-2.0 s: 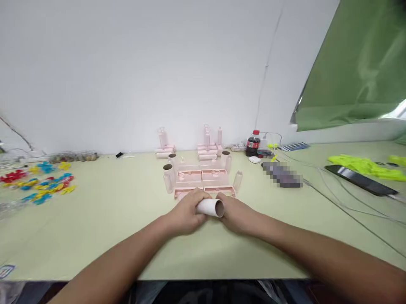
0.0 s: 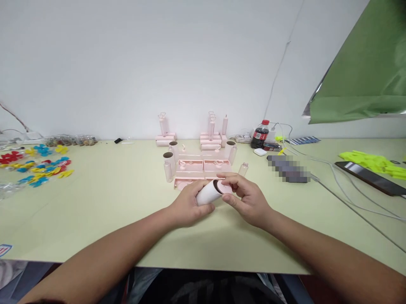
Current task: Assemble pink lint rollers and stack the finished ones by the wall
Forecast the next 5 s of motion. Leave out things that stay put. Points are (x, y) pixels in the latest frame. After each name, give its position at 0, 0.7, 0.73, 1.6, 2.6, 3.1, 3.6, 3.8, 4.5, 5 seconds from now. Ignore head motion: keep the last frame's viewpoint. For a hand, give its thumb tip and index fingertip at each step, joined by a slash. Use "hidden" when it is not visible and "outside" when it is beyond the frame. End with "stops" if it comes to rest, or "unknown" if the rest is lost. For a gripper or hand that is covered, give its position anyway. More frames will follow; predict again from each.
white adhesive paper roll: (209, 193) (209, 195) (209, 195) (204, 187) (199, 183) (199, 183) (196, 186) (196, 187) (197, 186) (200, 191)
round pink end cap: (225, 187) (222, 189) (222, 190) (210, 177) (202, 171) (202, 171) (198, 168) (198, 168) hidden hidden
pink roller frame: (219, 179) (219, 179) (219, 179) (219, 179) (219, 179) (225, 190) (211, 207) (212, 210) stops
left hand: (214, 207)/(218, 185) (214, 209)/(221, 188) (214, 209)/(221, 188) (210, 201)/(206, 171) (207, 196)/(200, 169) (208, 196)/(200, 168) (201, 180)/(197, 167) (202, 180)/(199, 169) (203, 179)/(201, 170) (206, 182)/(204, 175)
right hand: (223, 194)/(222, 186) (222, 197)/(221, 188) (222, 197)/(221, 188) (250, 167)/(249, 163) (239, 186)/(234, 183) (243, 196)/(246, 201) (237, 209)/(224, 205) (232, 210)/(229, 209) (223, 208)/(222, 201) (223, 193)/(218, 192)

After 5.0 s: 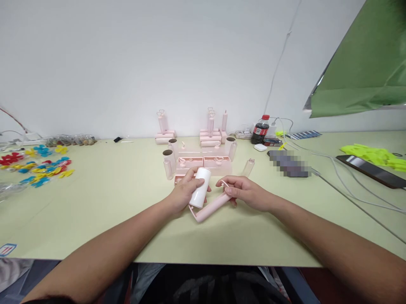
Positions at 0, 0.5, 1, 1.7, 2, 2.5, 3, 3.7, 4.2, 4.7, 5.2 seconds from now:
white adhesive paper roll: (200, 187) (203, 193) (210, 197) (208, 198) (208, 196) (207, 196) (208, 194) stops
pink roller frame: (213, 208) (214, 210) (222, 203) (222, 193) (221, 191) (220, 191) stops
left hand: (206, 179)/(204, 172) (211, 186)/(212, 176) (213, 208)/(226, 184) (223, 208)/(214, 197) (222, 205)/(212, 195) (221, 206)/(209, 196) (221, 202)/(210, 192) (218, 201)/(212, 191) (219, 201)/(210, 191) stops
right hand: (223, 189)/(218, 189) (223, 190)/(219, 192) (224, 192)/(223, 193) (219, 200)/(223, 196) (217, 196)/(221, 195) (216, 195)/(220, 196) (218, 195)/(215, 191) (220, 195)/(212, 189) stops

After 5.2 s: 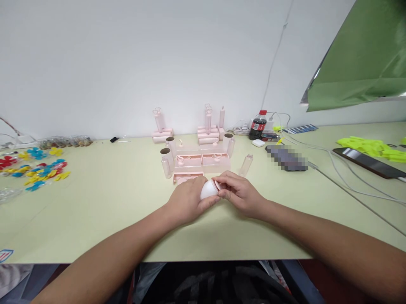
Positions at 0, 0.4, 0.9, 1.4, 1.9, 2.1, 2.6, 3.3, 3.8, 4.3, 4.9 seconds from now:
white adhesive paper roll: (208, 190) (208, 190) (207, 187) (209, 189) (218, 186) (217, 190) (218, 185) (224, 185) (221, 175) (229, 167) (210, 183)
round pink end cap: (215, 186) (215, 185) (217, 179) (216, 176) (222, 163) hidden hidden hidden hidden hidden (217, 165)
pink roller frame: (218, 186) (217, 185) (219, 187) (217, 199) (229, 189) (229, 192) (229, 187) (236, 187) (231, 178) (240, 172) (221, 187)
left hand: (219, 196)/(207, 188) (219, 196)/(208, 187) (216, 193)/(211, 180) (219, 191)/(214, 181) (193, 178)/(196, 164) (194, 178)/(197, 166) (213, 197)/(221, 183) (203, 188)/(205, 188) (216, 205)/(217, 169) (210, 188)/(202, 171) (218, 195)/(202, 162)
right hand: (219, 191)/(210, 184) (219, 192)/(211, 183) (221, 186)/(213, 174) (218, 199)/(219, 202) (228, 187)/(226, 193) (228, 188)/(227, 194) (225, 183)/(229, 190) (234, 183)/(228, 189) (229, 174)/(232, 183) (237, 168)/(242, 178) (220, 188)/(221, 194)

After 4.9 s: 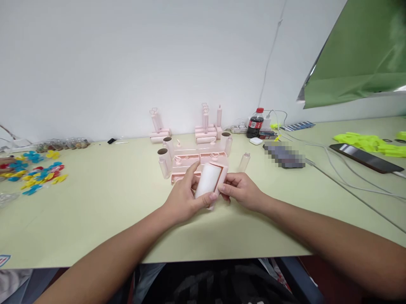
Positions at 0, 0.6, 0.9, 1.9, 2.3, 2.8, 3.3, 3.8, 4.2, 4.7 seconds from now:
white adhesive paper roll: (207, 182) (191, 184) (187, 180) (196, 189) (198, 193) (200, 196) (198, 193) (188, 187) (172, 178) (174, 180)
pink roller frame: (219, 187) (203, 183) (199, 179) (205, 192) (207, 195) (209, 198) (210, 194) (201, 187) (185, 176) (187, 179)
clear pink handle: (244, 163) (244, 163) (243, 163) (218, 193) (217, 196) (218, 198) (228, 196) (219, 186) (207, 170) (212, 174)
pink heart-loop handle cap: (214, 156) (214, 156) (214, 156) (214, 156) (214, 156) (214, 156) (214, 156) (213, 155) (233, 163) (233, 172)
left hand: (216, 194)/(200, 162) (206, 182)/(199, 169) (199, 175)/(195, 166) (209, 188)/(203, 180) (210, 192)/(205, 183) (211, 194)/(206, 183) (209, 193)/(219, 183) (198, 188)/(209, 177) (176, 177)/(193, 165) (177, 178)/(195, 168)
right hand: (218, 187)/(219, 193) (253, 149)/(254, 139) (240, 162)/(238, 157) (214, 199)/(209, 198) (214, 203)/(217, 207) (212, 205)/(218, 206) (224, 164)/(224, 172) (210, 158)/(213, 157) (231, 152)/(237, 162) (228, 161)/(230, 164)

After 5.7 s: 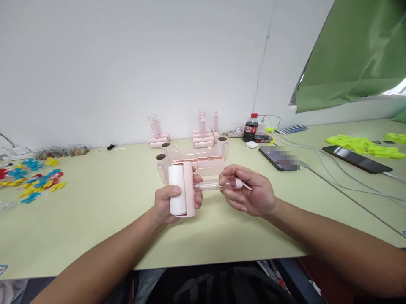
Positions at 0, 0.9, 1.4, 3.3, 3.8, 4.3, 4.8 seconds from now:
white adhesive paper roll: (177, 189) (193, 166) (198, 157) (220, 179) (214, 173) stops
pink roller frame: (189, 189) (201, 175) (197, 168) (210, 186) (203, 176) stops
clear pink handle: (215, 184) (205, 194) (196, 195) (196, 189) (193, 181) stops
pink heart-loop handle cap: (242, 184) (211, 204) (195, 218) hidden hidden hidden hidden
translucent pink roller cover: (211, 169) (211, 169) (211, 169) (217, 164) (228, 161) (224, 166) (221, 170)
left hand: (183, 190)/(195, 171) (188, 174)/(205, 170) (198, 180)/(202, 183) (206, 199)/(206, 193) (192, 183)/(197, 174) stops
right hand: (234, 171)/(225, 174) (209, 197)/(205, 198) (214, 175)/(215, 177) (224, 180)/(223, 171) (230, 167)/(229, 146) (227, 175)/(225, 147) (223, 181)/(222, 151)

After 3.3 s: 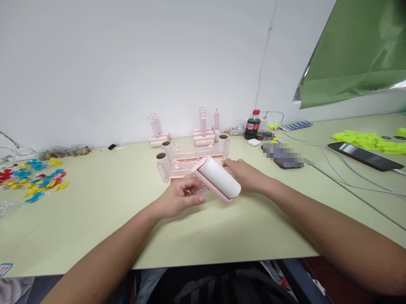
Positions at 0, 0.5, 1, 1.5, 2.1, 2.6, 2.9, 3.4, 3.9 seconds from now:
white adhesive paper roll: (221, 178) (215, 172) (214, 171) (215, 173) (216, 178) hidden hidden hidden hidden
pink roller frame: (211, 186) (204, 175) (204, 174) (204, 176) (207, 181) (212, 180) (215, 178) (211, 184) (211, 177)
clear pink handle: (196, 188) (193, 180) (194, 180) (194, 182) (199, 184) (198, 197) (204, 180) (200, 183) (199, 167)
pink heart-loop handle cap: hidden hidden hidden hidden hidden (186, 220) (201, 177) (197, 177) (197, 151)
translucent pink roller cover: (218, 162) (228, 160) (224, 165) (220, 169) (217, 178) (215, 177) (218, 183) (212, 191) (212, 187)
left hand: (207, 199)/(206, 192) (193, 182)/(197, 173) (191, 180)/(196, 172) (194, 182)/(197, 174) (198, 187)/(201, 179) (201, 183)/(199, 184) (205, 194)/(206, 184) (203, 189)/(200, 190) (201, 178)/(194, 182)
right hand: (225, 179)/(224, 169) (231, 166)/(230, 144) (228, 174)/(225, 146) (224, 180)/(222, 149) (215, 191)/(218, 156) (219, 170)/(212, 173) (221, 165)/(209, 173) (215, 182)/(206, 181) (222, 167)/(205, 176)

